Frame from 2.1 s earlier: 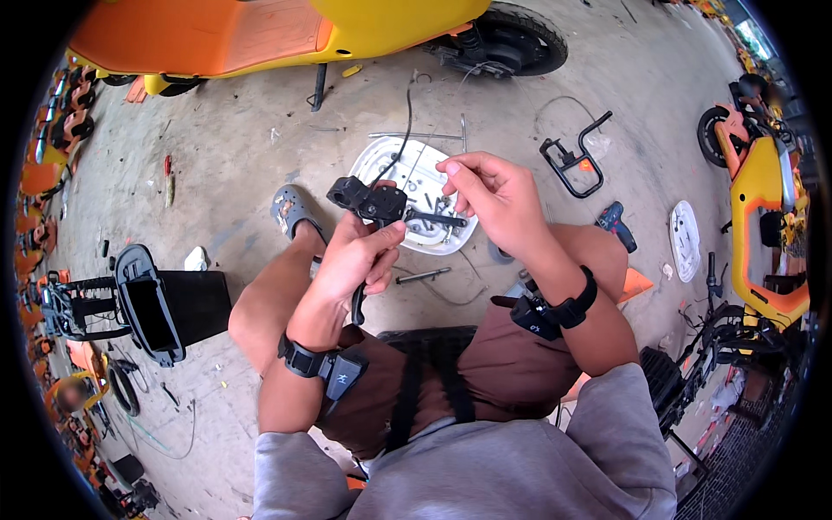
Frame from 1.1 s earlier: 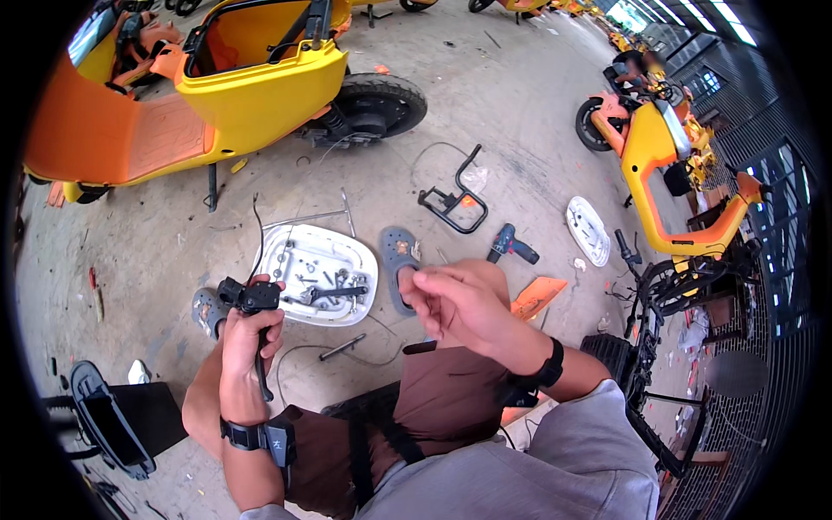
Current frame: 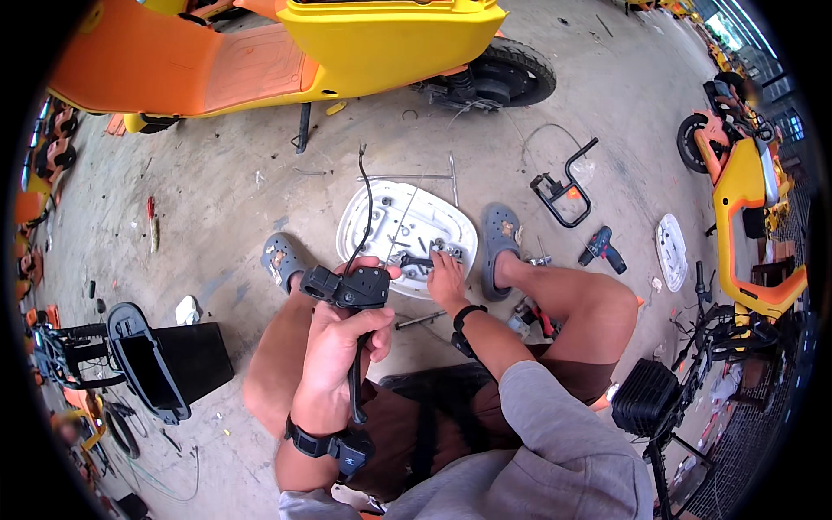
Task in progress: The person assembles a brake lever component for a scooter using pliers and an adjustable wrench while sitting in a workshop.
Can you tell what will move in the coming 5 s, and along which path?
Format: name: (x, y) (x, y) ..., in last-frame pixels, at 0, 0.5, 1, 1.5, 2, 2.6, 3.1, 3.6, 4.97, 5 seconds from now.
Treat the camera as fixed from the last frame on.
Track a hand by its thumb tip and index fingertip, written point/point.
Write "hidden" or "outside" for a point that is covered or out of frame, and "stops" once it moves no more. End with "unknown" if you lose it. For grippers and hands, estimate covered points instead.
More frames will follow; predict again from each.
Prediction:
black brake lever assembly with cable: (358, 292) (358, 284) (350, 262) (378, 270) (390, 277) (401, 283) (436, 265) (465, 238) (468, 210) (466, 211)
adjustable wrench with black handle: (421, 263) (417, 265) (431, 240) (449, 311) (449, 296) (445, 302) (464, 268) (490, 245) (550, 185) (548, 186)
left hand: (389, 315)/(374, 265) (387, 303)/(372, 258) (386, 278)/(367, 237) (425, 295)/(416, 241) (431, 328)/(431, 252) (345, 244)/(435, 257) (412, 233)/(447, 234) (431, 225)/(469, 226) (275, 319)/(273, 332) (274, 320)/(273, 333)
right hand: (433, 272)/(432, 258) (425, 273)/(427, 267) (461, 235)/(457, 232) (464, 277)/(455, 280) (467, 285)/(468, 282) (470, 285)/(466, 279) (462, 285)/(474, 230) (466, 222)/(469, 206) (475, 188)/(469, 190) (474, 188)/(469, 189)

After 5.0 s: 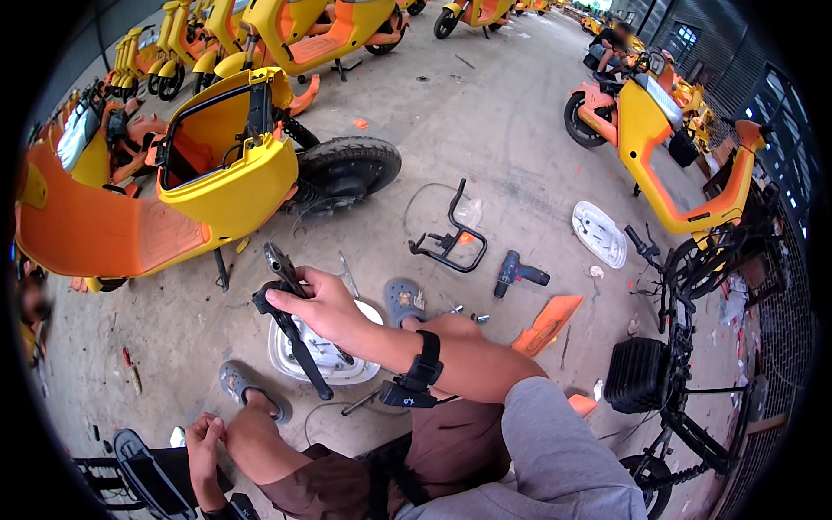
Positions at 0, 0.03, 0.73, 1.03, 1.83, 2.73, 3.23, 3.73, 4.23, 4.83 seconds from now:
black brake lever assembly with cable: (278, 309) (277, 311) (277, 309) (282, 309) (298, 336) (281, 360) (270, 352) (266, 348) stops
adjustable wrench with black handle: (291, 277) (290, 278) (290, 279) (297, 287) (314, 312) (284, 324) (298, 327) (301, 334) (303, 339) (305, 343)
left hand: (219, 420)/(223, 431) (218, 420)/(222, 431) (215, 427)/(223, 438) (220, 430)/(223, 428) (308, 360)/(313, 340) (249, 340)/(291, 345) (233, 339)/(296, 341) (235, 336)/(279, 342) (223, 340)/(273, 340) (223, 341)/(276, 330)
right hand: (270, 294)/(281, 294) (269, 295)/(280, 294) (271, 294)/(280, 292) (270, 296)/(277, 290) (282, 330)/(293, 317) (286, 341)/(282, 326) (295, 337)/(292, 325) (298, 339)/(298, 329) (297, 344)/(296, 332) (300, 349)/(299, 335)

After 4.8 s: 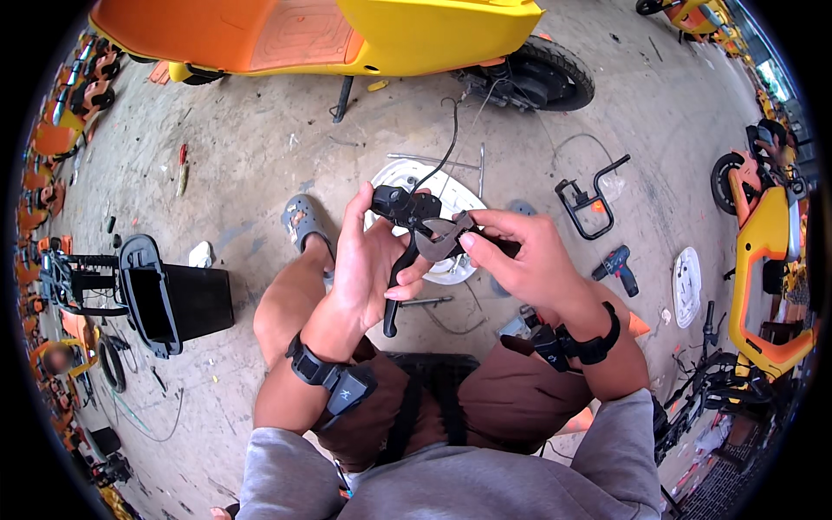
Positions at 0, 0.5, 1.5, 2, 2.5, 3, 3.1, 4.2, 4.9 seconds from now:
black brake lever assembly with cable: (413, 214) (413, 218) (411, 213) (410, 213) (413, 218) (418, 227) (418, 226) (420, 241) (419, 239)
adjustable wrench with black handle: (471, 235) (468, 245) (469, 241) (467, 235) (469, 237) (474, 245) (474, 245) (475, 256) (475, 256)
left hand: (363, 182)/(432, 199) (362, 180)/(428, 203) (360, 179)/(430, 191) (361, 180)/(437, 190) (360, 183)/(439, 191) (367, 190)/(448, 202) (369, 190)/(449, 202) (363, 199)/(455, 208) (362, 201)/(446, 205)
right hand: (464, 241)/(462, 221) (458, 247)/(452, 223) (463, 247)/(460, 228) (464, 243)/(460, 223) (468, 242)/(460, 219) (473, 249)/(462, 219) (473, 250)/(463, 219) (473, 263)/(469, 221) (467, 266)/(466, 220)

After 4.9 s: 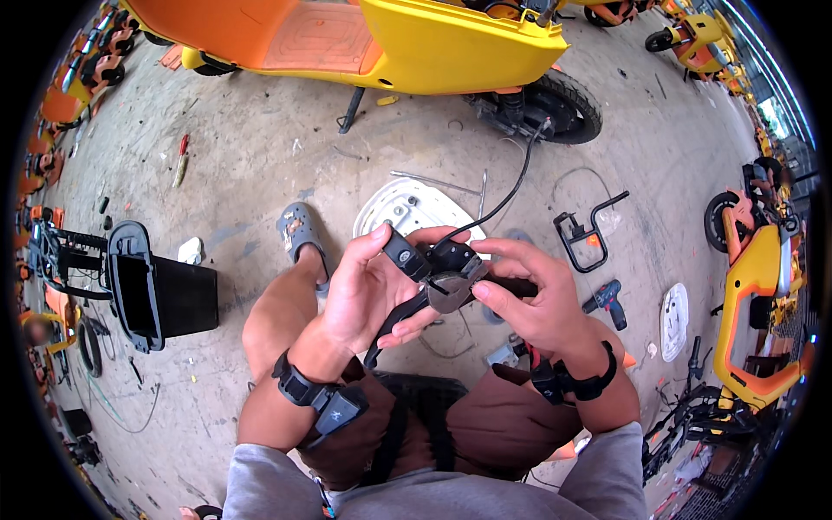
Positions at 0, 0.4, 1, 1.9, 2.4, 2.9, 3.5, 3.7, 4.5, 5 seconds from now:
black brake lever assembly with cable: (432, 264) (429, 261) (433, 262) (430, 267) (430, 264) (428, 262) (425, 260) (426, 258) (415, 256) (415, 257)
adjustable wrench with black handle: (484, 285) (481, 282) (483, 283) (483, 284) (483, 282) (482, 283) (478, 283) (473, 280) (462, 277) (463, 275)
right hand: (476, 295)/(477, 248) (470, 292)/(476, 249) (479, 289)/(477, 251) (477, 291)/(480, 260) (474, 284)/(478, 259) (476, 289)/(479, 260) (473, 292)/(474, 259) (464, 294)/(470, 262) (462, 283)/(465, 263) (456, 279)/(459, 262)

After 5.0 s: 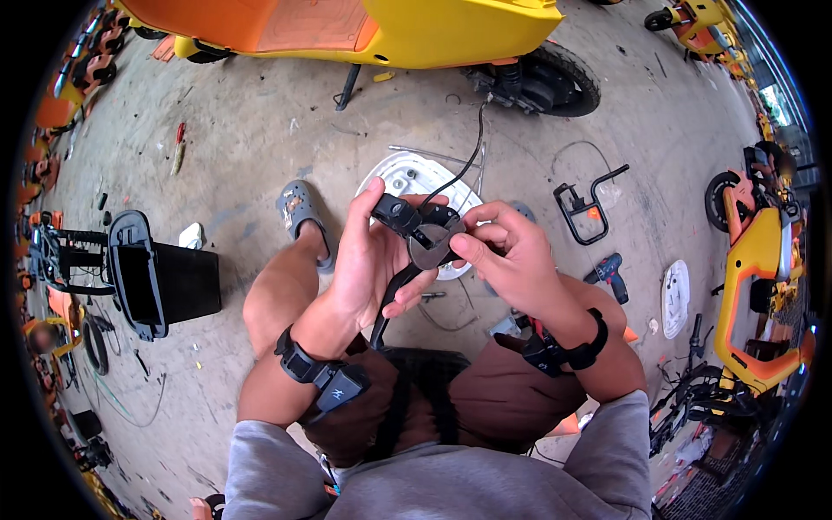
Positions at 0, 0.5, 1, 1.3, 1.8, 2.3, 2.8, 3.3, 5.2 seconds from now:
black brake lever assembly with cable: (415, 221) (413, 222) (412, 223) (411, 221) (422, 244) (394, 203) (398, 191) (402, 246) (396, 278)
adjustable wrench with black handle: (463, 239) (462, 245) (462, 245) (462, 244) (474, 244) (479, 225) (456, 233) (469, 265) (465, 274)
left hand: (373, 175)/(447, 205) (372, 175)/(448, 209) (371, 175)/(449, 208) (371, 174)/(449, 210) (399, 189)/(459, 234) (330, 169)/(403, 172) (333, 173)/(397, 141) (356, 282)/(407, 178) (381, 336)/(402, 222)
right hand: (456, 243)/(459, 227) (456, 242)/(458, 224) (453, 246)/(460, 222) (453, 245)/(463, 220) (470, 255)/(471, 227) (474, 223)/(471, 204) (456, 249)/(453, 205) (468, 291)/(468, 232) (468, 302)/(455, 251)

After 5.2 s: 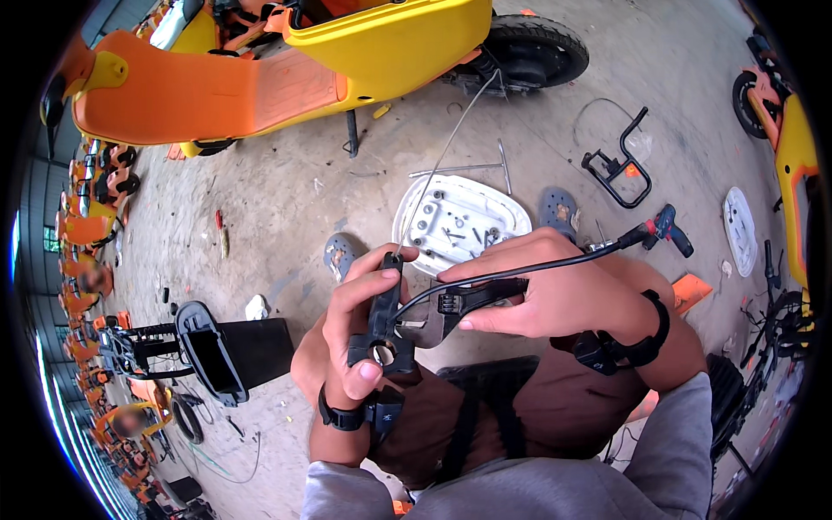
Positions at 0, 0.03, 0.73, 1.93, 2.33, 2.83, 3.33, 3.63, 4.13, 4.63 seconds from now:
black brake lever assembly with cable: (386, 325) (385, 325) (368, 330) (363, 298) (392, 284) (400, 262) (389, 243) (401, 232) (404, 230) (390, 229)
adjustable wrench with black handle: (465, 300) (465, 300) (436, 317) (462, 285) (485, 258) (476, 266) (492, 231) (517, 211) (502, 238) (522, 205)
left hand: (380, 379)/(384, 271) (379, 379)/(384, 272) (353, 381)/(364, 273) (343, 324)/(352, 239) (367, 268)/(369, 229) (397, 255)/(392, 227) (322, 229)/(403, 217) (345, 219)/(418, 218) (341, 214)/(422, 215) (316, 217)/(400, 176)
right hand: (475, 327)/(450, 280) (475, 327)/(450, 282) (448, 327)/(436, 325) (457, 307)/(431, 271) (450, 288)/(439, 250) (470, 280)/(451, 251) (495, 245)/(486, 205) (518, 191)/(493, 185) (495, 224)/(471, 226) (511, 237)/(503, 186)

